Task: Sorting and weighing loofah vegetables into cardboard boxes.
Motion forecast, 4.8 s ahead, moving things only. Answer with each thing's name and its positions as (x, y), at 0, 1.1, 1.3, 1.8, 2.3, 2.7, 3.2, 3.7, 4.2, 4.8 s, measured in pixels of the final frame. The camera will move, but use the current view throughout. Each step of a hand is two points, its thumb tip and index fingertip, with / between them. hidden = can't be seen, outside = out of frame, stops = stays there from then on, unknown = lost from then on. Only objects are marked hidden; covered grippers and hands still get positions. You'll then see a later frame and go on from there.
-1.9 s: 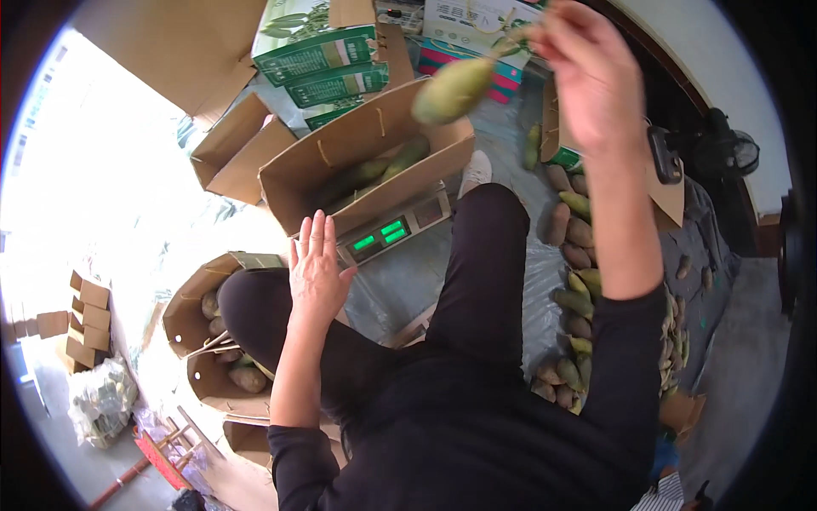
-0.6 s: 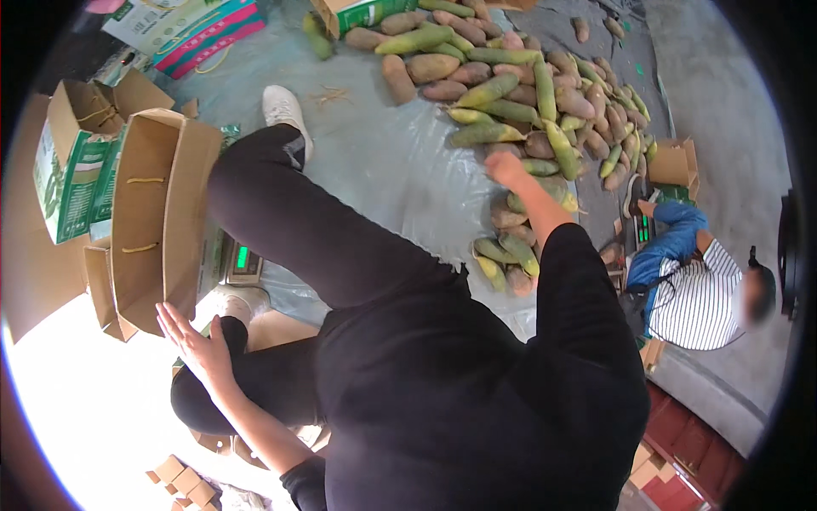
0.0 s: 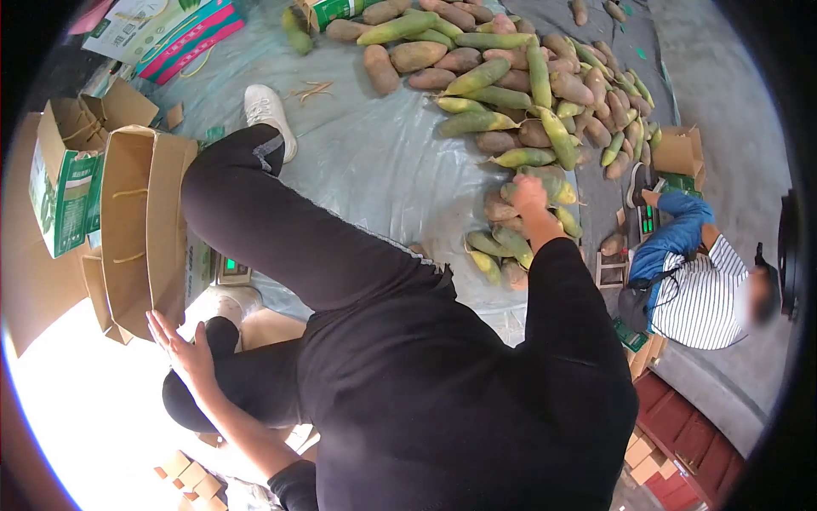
green radish-like vegetable: (549, 184) (516, 188) (490, 158) (116, 169) (119, 303) hidden hidden hidden hidden hidden
yellow-green radish-like vegetable: (484, 264) (484, 264) (484, 264) (484, 264) (484, 264) (484, 264) (484, 264) (483, 266) (481, 268) (422, 206)
left hand: (193, 326)/(153, 309) (200, 322)/(153, 310) (202, 318)/(156, 306) (204, 322)/(158, 309) (207, 323)/(161, 307) (201, 322)/(159, 308) (197, 326)/(157, 308) (199, 329)/(161, 308) (175, 346)/(137, 322) (174, 336)/(140, 317)
right hand: (518, 189)/(518, 182) (528, 200)/(538, 174) (487, 176)/(500, 147) (192, 131)/(152, 88) (131, 282)/(108, 283) (189, 139)/(184, 115) (463, 196)/(467, 189) (466, 254)/(463, 248) (462, 245)/(456, 246) (426, 178)/(418, 173)

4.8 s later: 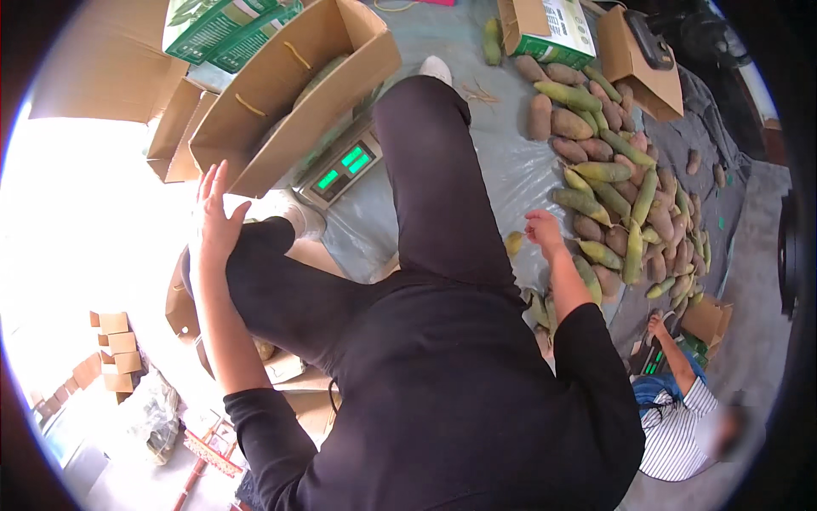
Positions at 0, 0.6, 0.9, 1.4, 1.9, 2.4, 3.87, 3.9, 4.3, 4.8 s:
yellow-green radish-like vegetable: (514, 243) (462, 4) (263, 41) (272, 113) stops
green radish-like vegetable: (558, 316) (558, 316) (558, 316) (558, 316) (558, 316) (562, 307) (559, 157) (560, 142) outside (311, 90)
left hand: (241, 204)/(225, 161) (248, 207)/(230, 166) (249, 204)/(230, 163) (234, 203)/(223, 164) (222, 196)/(213, 164) (219, 196)/(209, 166) (232, 200)/(218, 166) (233, 198)/(219, 164) unknown
right hand: (530, 222)/(525, 215) outside outside (548, 166)/(545, 162) (566, 289)/(567, 294) (550, 310)/(554, 301) (563, 164)/(581, 150) (568, 147)/(586, 133) outside (481, 109)/(485, 102)

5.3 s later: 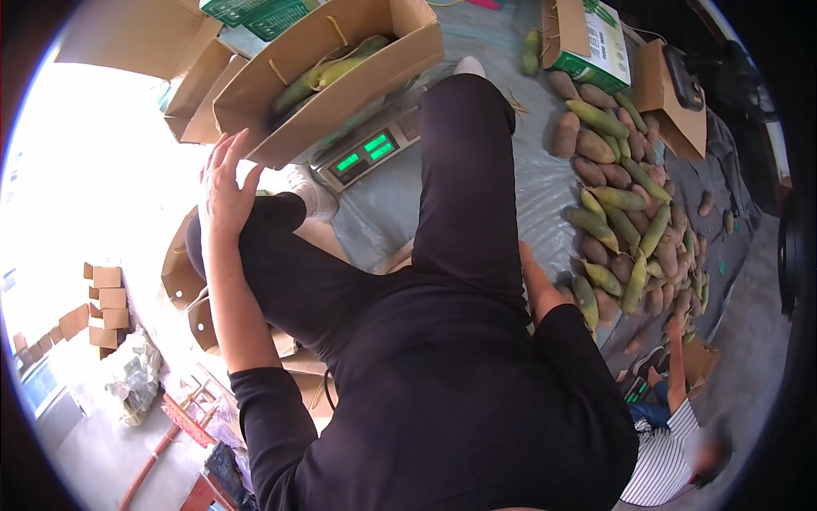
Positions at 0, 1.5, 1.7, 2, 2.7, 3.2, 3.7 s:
open cardboard box of vegetables: hidden (303, 386) (308, 390) (306, 383) (365, 424) (357, 420) (357, 420)
open cardboard box of vegetables: hidden (243, 336) (243, 336) (243, 336) (243, 336) (243, 336) (259, 341)
left hand: (254, 166)/(245, 130) (274, 397)/(272, 410) (298, 402)/(301, 411) (308, 402)/(306, 408) (377, 446)/(377, 445) (245, 370)/(258, 375) (282, 370)/(284, 370)
right hand: (501, 242)/(500, 246) (426, 207)/(428, 210) (431, 211)/(433, 213) (461, 209)/(462, 211) (483, 204)/(483, 206) (515, 210)/(513, 212) unknown

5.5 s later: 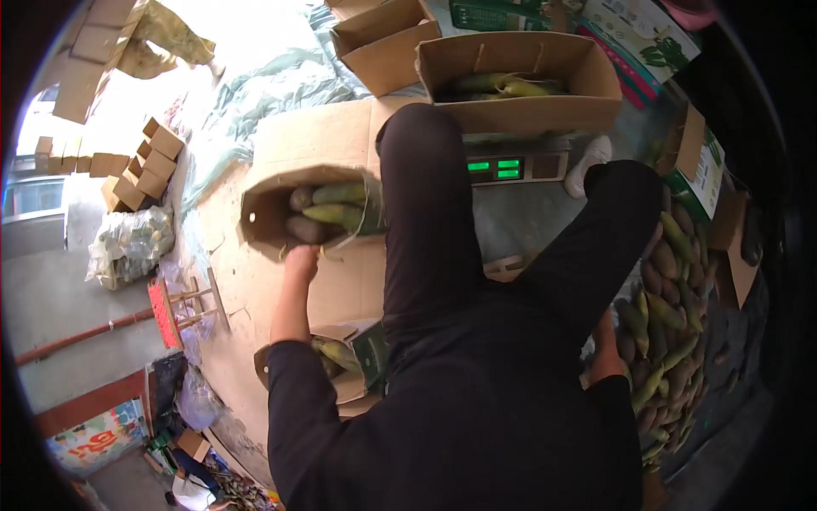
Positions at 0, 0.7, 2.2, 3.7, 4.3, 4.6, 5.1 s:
open cardboard box with yellow handles: (517, 87) (517, 87) (514, 82) (301, 223) (322, 241) stops
open cardboard box of vegetables: (313, 211) (327, 296) hidden (322, 306) stops
left hand: (317, 258)/(316, 256) (321, 319)/(327, 313) (422, 90)/(410, 94) (250, 253)/(243, 259) (339, 234)/(334, 225) (375, 256)/(356, 253) (370, 278)/(358, 279)

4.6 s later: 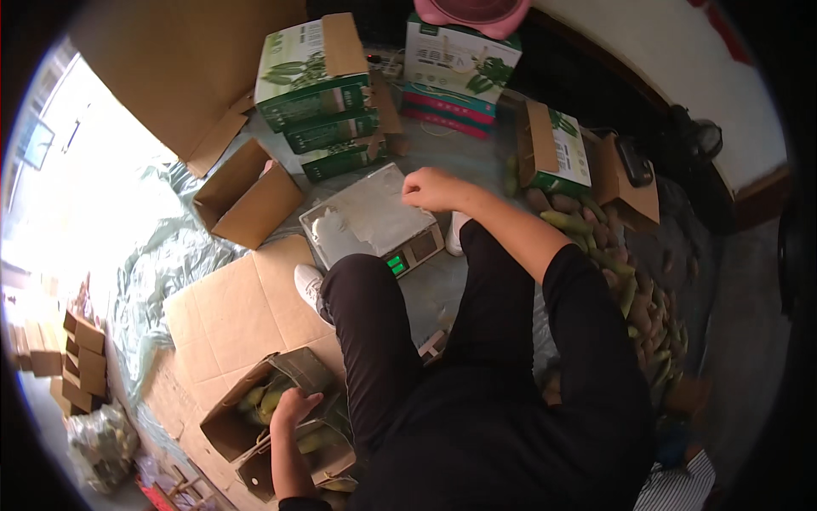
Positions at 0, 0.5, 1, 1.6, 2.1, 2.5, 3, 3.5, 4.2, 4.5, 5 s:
green and white printed carton: (313, 70) (313, 70) (313, 70) (313, 70) (313, 70) (322, 94) (352, 104) (360, 195) (375, 197) (380, 193) (362, 193)
left hand: (322, 398)/(305, 402) (328, 416)/(319, 421) (275, 326)/(271, 317) (308, 264)/(307, 254) (301, 266)/(301, 255) (297, 267)/(298, 257) (298, 263)/(298, 258) (300, 258)/(300, 258) (302, 256)/(303, 251) (325, 240)/(326, 220) (329, 188)/(323, 169)
right hand: (403, 199)/(406, 196) (494, 197)/(495, 199) (476, 192)/(477, 195) (413, 121)/(414, 126) (360, 73)/(368, 75) (361, 111)/(358, 114) (389, 132)/(383, 130) (433, 205)/(423, 196) (483, 182)/(476, 172) (521, 236)/(518, 231) (502, 334)/(503, 335)

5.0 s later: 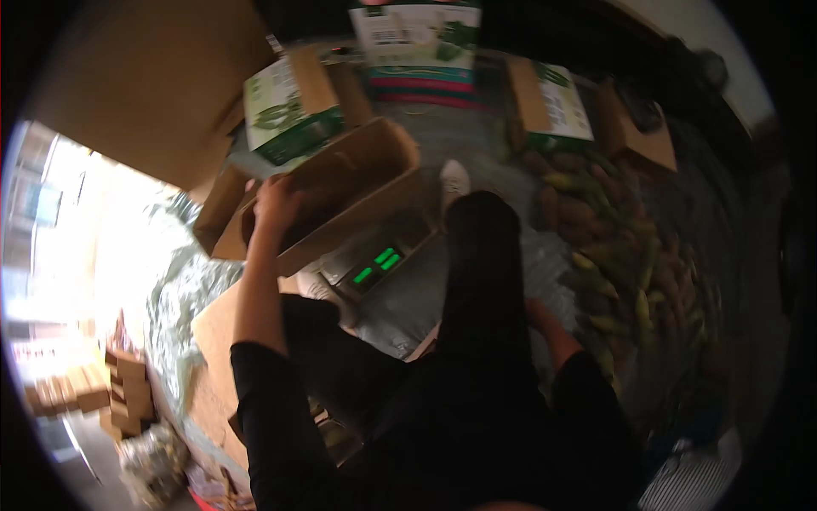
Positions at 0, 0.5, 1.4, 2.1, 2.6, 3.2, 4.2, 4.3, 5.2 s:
green radish-like vegetable: hidden (586, 283) (586, 283) (586, 283) (583, 282) (579, 294) (353, 174) (347, 182) hidden
left hand: (298, 197)/(289, 180) (320, 240)/(317, 222) (322, 237)/(312, 223) (325, 238)/(317, 233) (326, 236)/(317, 231) (328, 236)/(323, 233) (340, 238)/(334, 238) (342, 238)/(336, 238) (328, 239)/(320, 231)
right hand: (514, 309)/(516, 310) (503, 311)/(503, 313) (525, 314)/(528, 318) (590, 296)/(597, 286) (601, 296)/(611, 275) (587, 314)/(594, 293) (399, 164)/(389, 145) (387, 170)/(378, 155) (537, 218)/(539, 215)

